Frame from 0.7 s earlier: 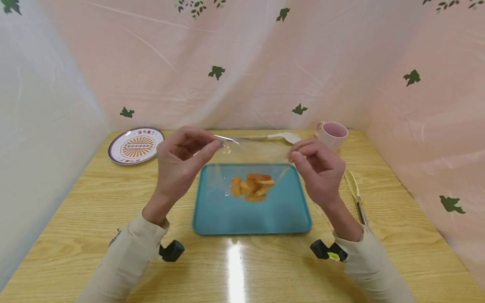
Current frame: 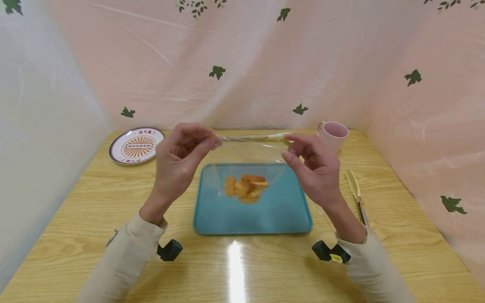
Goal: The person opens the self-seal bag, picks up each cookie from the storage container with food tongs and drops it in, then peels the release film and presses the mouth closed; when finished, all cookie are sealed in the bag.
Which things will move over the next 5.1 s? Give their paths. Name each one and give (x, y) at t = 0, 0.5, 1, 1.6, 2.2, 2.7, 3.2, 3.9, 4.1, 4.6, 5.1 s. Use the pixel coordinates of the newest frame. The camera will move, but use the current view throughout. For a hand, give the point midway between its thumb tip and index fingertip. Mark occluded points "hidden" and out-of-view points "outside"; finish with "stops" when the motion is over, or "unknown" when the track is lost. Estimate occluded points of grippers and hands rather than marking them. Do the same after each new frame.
clear self-seal bag of cookies: (247, 173) (246, 173) (249, 175) (230, 186) (243, 190) (242, 189) (243, 187) (242, 185) (245, 186) stops
left hand: (213, 137) (215, 141) (219, 142) (241, 156) (246, 160) (239, 167) (230, 162) (225, 158) (225, 157) (221, 157) (217, 156)
right hand: (287, 149) (285, 158) (290, 157) (257, 165) (250, 173) (256, 177) (272, 179) (280, 179) (284, 174) (287, 169) (283, 165)

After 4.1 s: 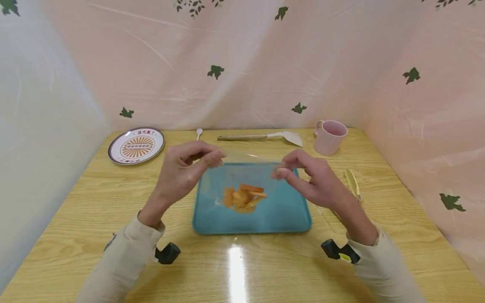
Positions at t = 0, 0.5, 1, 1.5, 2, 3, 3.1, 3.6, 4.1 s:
clear self-seal bag of cookies: (243, 185) (245, 184) (244, 182) (225, 181) (197, 183) (164, 197) (163, 198) (155, 208) (160, 202)
left hand: (223, 156) (219, 156) (215, 155) (195, 155) (167, 160) (129, 178) (125, 179) (123, 185) (135, 175)
right hand: (282, 173) (285, 168) (281, 164) (258, 165) (229, 171) (193, 189) (191, 190) (185, 192) (185, 176)

